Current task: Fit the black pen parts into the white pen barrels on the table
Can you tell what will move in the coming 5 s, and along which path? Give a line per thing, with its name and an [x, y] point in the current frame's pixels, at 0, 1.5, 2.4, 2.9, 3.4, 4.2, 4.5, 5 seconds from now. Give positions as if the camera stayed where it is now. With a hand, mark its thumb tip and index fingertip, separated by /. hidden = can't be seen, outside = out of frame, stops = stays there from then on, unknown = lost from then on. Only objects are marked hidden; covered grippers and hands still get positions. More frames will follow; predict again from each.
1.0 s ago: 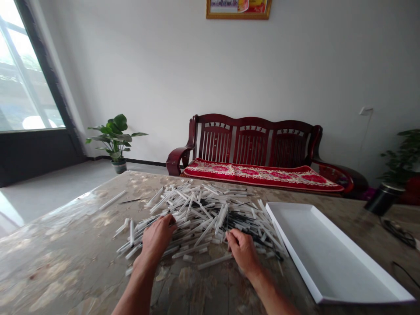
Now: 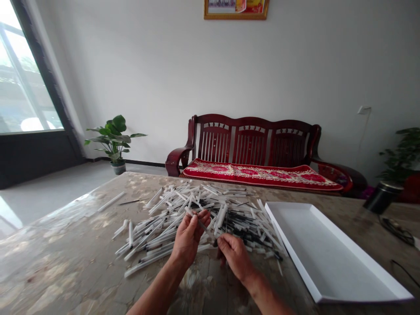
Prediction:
white pen barrel: [198, 220] [207, 223] [192, 211] [205, 220] [220, 234] [222, 239] [224, 241] [221, 247]
left hand: [198, 214]/[195, 215] [206, 218]/[205, 221] [182, 209]/[184, 213] [208, 219]/[211, 227] [222, 239]/[223, 243] [222, 243]/[221, 252] [223, 244]/[221, 254] [219, 247]/[221, 259]
right hand: [219, 236]/[216, 250] [240, 225]/[237, 220] [242, 219]/[241, 225] [233, 224]/[230, 225] [227, 227]/[228, 236] [223, 239]/[225, 247] [223, 239]/[229, 254] [228, 237]/[229, 249]

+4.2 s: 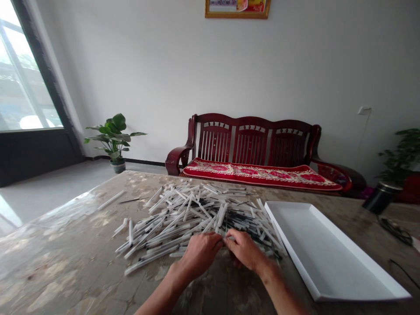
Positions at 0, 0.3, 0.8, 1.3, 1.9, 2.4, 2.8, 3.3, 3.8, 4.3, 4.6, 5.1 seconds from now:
white pen barrel: [222, 238] [223, 240] [219, 247] [214, 248] stops
white pen barrel: hidden hidden hidden hidden hidden hidden [219, 236] [217, 230] [202, 218] [210, 222] [213, 224] [214, 224]
left hand: [222, 242]/[221, 251] [223, 243]/[221, 252] [219, 246]/[221, 258] [203, 221]/[210, 210] [176, 230]/[179, 226] [182, 225]/[183, 224] [219, 241]/[217, 244] [213, 232]/[217, 232] [194, 212]/[191, 212] [204, 217]/[199, 219] [206, 218]/[200, 221] [206, 219]/[200, 222]
right hand: [223, 238]/[225, 245] [223, 238]/[229, 253] [228, 235]/[229, 248] [242, 225]/[240, 220] [237, 232]/[231, 232] [235, 230]/[228, 230] [222, 232]/[220, 245] [225, 231]/[226, 240] [226, 229]/[220, 235] [227, 226]/[228, 238] [228, 229]/[228, 234] [228, 227]/[228, 226]

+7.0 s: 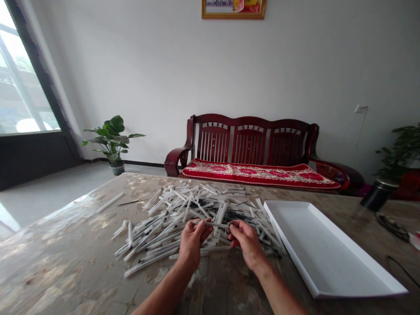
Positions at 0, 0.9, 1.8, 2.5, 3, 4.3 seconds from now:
white pen barrel: [215, 225] [258, 211] hidden hidden hidden hidden
small black pen part: hidden hidden [219, 239] [226, 231] [223, 232] [222, 231]
left hand: [206, 220]/[200, 224] [194, 214]/[191, 210] [182, 239]/[184, 240] [221, 243]/[223, 242] [216, 239]/[219, 239] [215, 237]/[219, 238]
right hand: [229, 226]/[229, 225] [254, 213]/[258, 209] [223, 245]/[215, 243] [225, 228]/[228, 244] [223, 232]/[222, 238] [224, 232]/[223, 234]

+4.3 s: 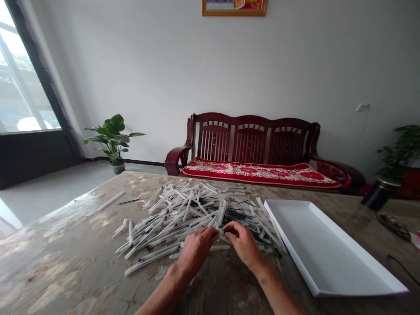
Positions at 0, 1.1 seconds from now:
white pen barrel: [217, 230] [201, 232]
left hand: [215, 236]/[219, 237] [200, 216]/[199, 214]

